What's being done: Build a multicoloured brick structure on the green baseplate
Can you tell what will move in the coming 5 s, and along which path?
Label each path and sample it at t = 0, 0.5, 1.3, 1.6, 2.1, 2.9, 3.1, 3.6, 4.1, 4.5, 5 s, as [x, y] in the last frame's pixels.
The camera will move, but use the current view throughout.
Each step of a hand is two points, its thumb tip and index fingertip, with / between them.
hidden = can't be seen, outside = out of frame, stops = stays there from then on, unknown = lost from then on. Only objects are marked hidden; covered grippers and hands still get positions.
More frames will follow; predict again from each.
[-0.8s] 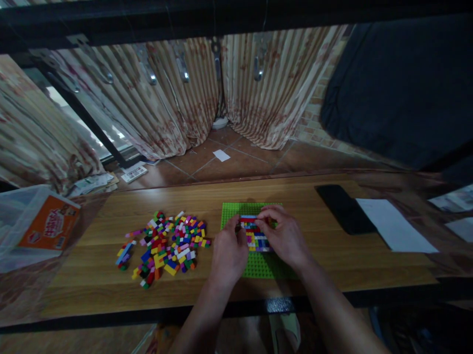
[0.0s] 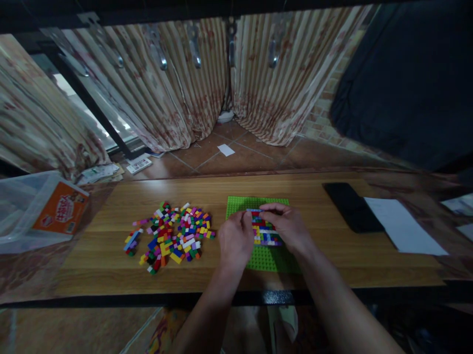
small white brick: hidden hidden hidden hidden hidden [252, 205] [275, 204] [268, 208] stops
left hand: [248, 213]/[252, 222] [248, 210]/[250, 210] [237, 204]/[242, 208] [182, 193]/[190, 195] [152, 205]/[156, 202] [205, 210]/[208, 208] [234, 219]/[241, 215] [246, 218]/[250, 215] [247, 222]/[252, 219] stops
right hand: [258, 212]/[259, 209] [258, 213]/[260, 209] [276, 201]/[276, 199] [256, 215]/[251, 213] [203, 251]/[194, 248] [247, 210]/[248, 205] [275, 204]/[272, 203] [271, 210]/[264, 207] [269, 211]/[262, 210] [269, 211]/[262, 210] [276, 197]/[265, 202]

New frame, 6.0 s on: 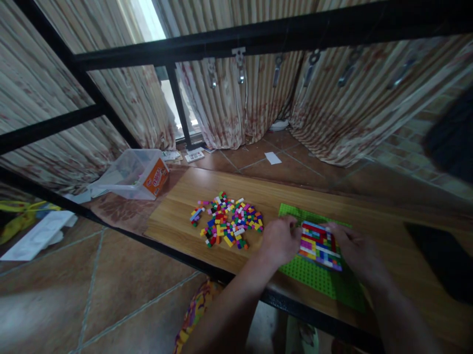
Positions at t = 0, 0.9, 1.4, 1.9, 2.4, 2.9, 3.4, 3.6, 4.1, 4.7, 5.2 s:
small yellow brick: hidden hidden hidden [285, 212] [309, 218] [333, 218] [347, 230] [343, 229] stops
left hand: [297, 229]/[299, 225] [229, 210]/[233, 203] [232, 207]/[230, 206] [280, 221]/[280, 215] [305, 229]/[302, 221] [291, 220]/[290, 215] [243, 208]/[244, 208] [249, 207]/[248, 207] [285, 224]/[286, 222] [305, 235]/[308, 231] [305, 235]/[307, 232]
right hand: [329, 224]/[318, 229] [343, 218]/[332, 221] [343, 218]/[334, 219] [328, 217]/[318, 213] [304, 222]/[301, 220] [331, 220]/[326, 220] [347, 231]/[339, 230] [345, 231]/[334, 230] [341, 231]/[331, 228] [339, 231]/[331, 228] [339, 233]/[331, 224]

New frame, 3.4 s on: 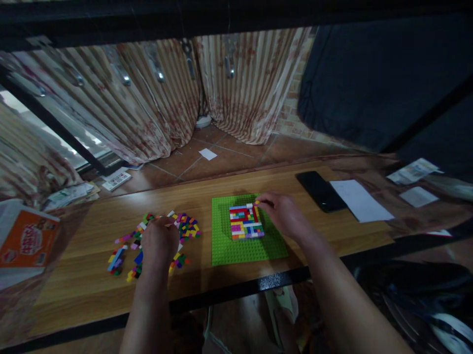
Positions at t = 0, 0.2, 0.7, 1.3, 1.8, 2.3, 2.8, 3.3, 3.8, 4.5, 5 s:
left hand: [172, 226]/[175, 224] [178, 222]/[179, 221] [214, 221]/[217, 218] [232, 223]/[236, 217] [233, 223]/[236, 219] [231, 225]/[235, 220] [232, 226]/[236, 223] [229, 226]/[232, 223] [188, 223]/[195, 218] [161, 229]/[170, 218] [172, 226]/[173, 220]
right hand: [259, 204]/[254, 206] [257, 205]/[251, 208] [255, 206]/[249, 207] [255, 206]/[250, 207] [255, 208]/[249, 202] [247, 199]/[246, 206] [247, 204]/[246, 210] stops

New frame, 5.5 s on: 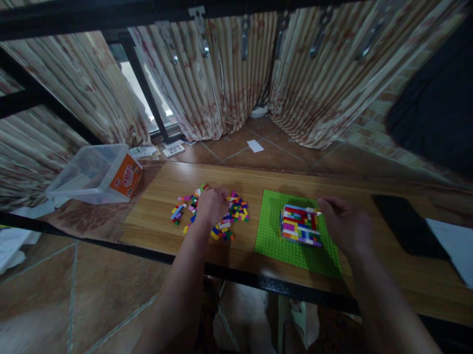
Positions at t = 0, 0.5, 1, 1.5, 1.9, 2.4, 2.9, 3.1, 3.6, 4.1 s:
small yellow brick: hidden hidden [197, 183] [198, 187] [197, 189] [211, 191] [248, 196] [256, 196] [258, 198] [254, 199]
small purple brick: hidden hidden hidden hidden hidden [225, 197] [258, 195] [261, 197] [261, 201] [257, 202]
left hand: [225, 202]/[227, 200] [224, 191]/[224, 190] [204, 184]/[202, 181] [201, 188]/[202, 185] [200, 190]/[202, 187] [213, 193]/[213, 191] [251, 199]/[249, 194] [260, 198]/[258, 194] [261, 202]/[260, 197] [257, 202]/[257, 200]
right hand: [319, 200]/[314, 202] [232, 243]/[226, 242] [234, 231]/[227, 232] [218, 213]/[212, 211] [218, 213]/[214, 215] [226, 199]/[222, 200] [260, 197]/[258, 193] [263, 198]/[262, 193] [261, 201]/[262, 195] [258, 201]/[259, 193]

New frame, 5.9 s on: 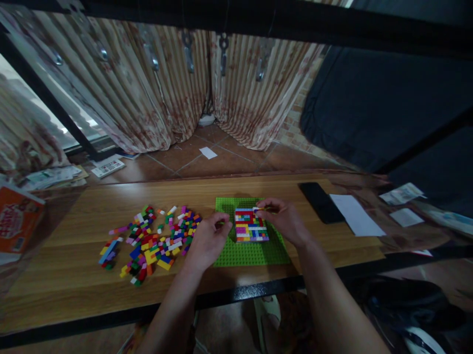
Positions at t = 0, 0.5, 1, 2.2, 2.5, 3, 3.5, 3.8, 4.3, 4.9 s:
left hand: [230, 224]/[233, 223] [248, 224]/[255, 209] [246, 226]/[255, 209] [236, 219]/[234, 204] [235, 221]/[235, 206] [204, 211]/[207, 199] [127, 211]/[127, 204] [113, 214]/[114, 207] [113, 214]/[113, 209] [159, 224]/[165, 225]
right hand: [256, 212]/[258, 209] [256, 213]/[256, 206] [255, 210]/[254, 208] [251, 206]/[249, 210] [252, 208]/[249, 211] [246, 206]/[242, 207] [162, 280]/[154, 279] [165, 264]/[159, 265] [156, 264]/[150, 253] [171, 245]/[171, 237]

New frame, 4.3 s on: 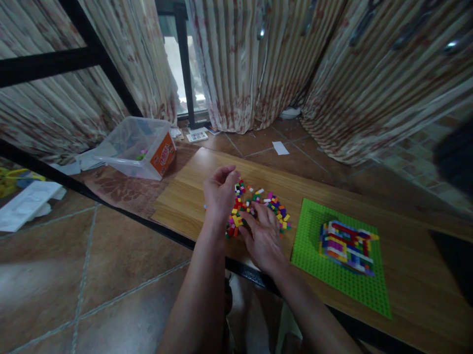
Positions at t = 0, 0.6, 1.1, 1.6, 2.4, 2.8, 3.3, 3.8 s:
small yellow brick: hidden [266, 213] [300, 213] [309, 217] [300, 217] [299, 213] [305, 222] [385, 232]
left hand: [239, 172]/[237, 168] [271, 197]/[271, 200] [302, 216]/[298, 210] [275, 211]/[274, 213] [307, 224]/[304, 222] [306, 221]/[304, 220] [308, 227]/[303, 225] [300, 223]/[298, 226]
right hand: [243, 226]/[239, 215] [269, 219]/[269, 212] [300, 215]/[294, 214] [317, 219]/[306, 217] [304, 219]/[294, 216] [310, 217]/[301, 214] [306, 222]/[302, 212] [388, 231]/[375, 231]

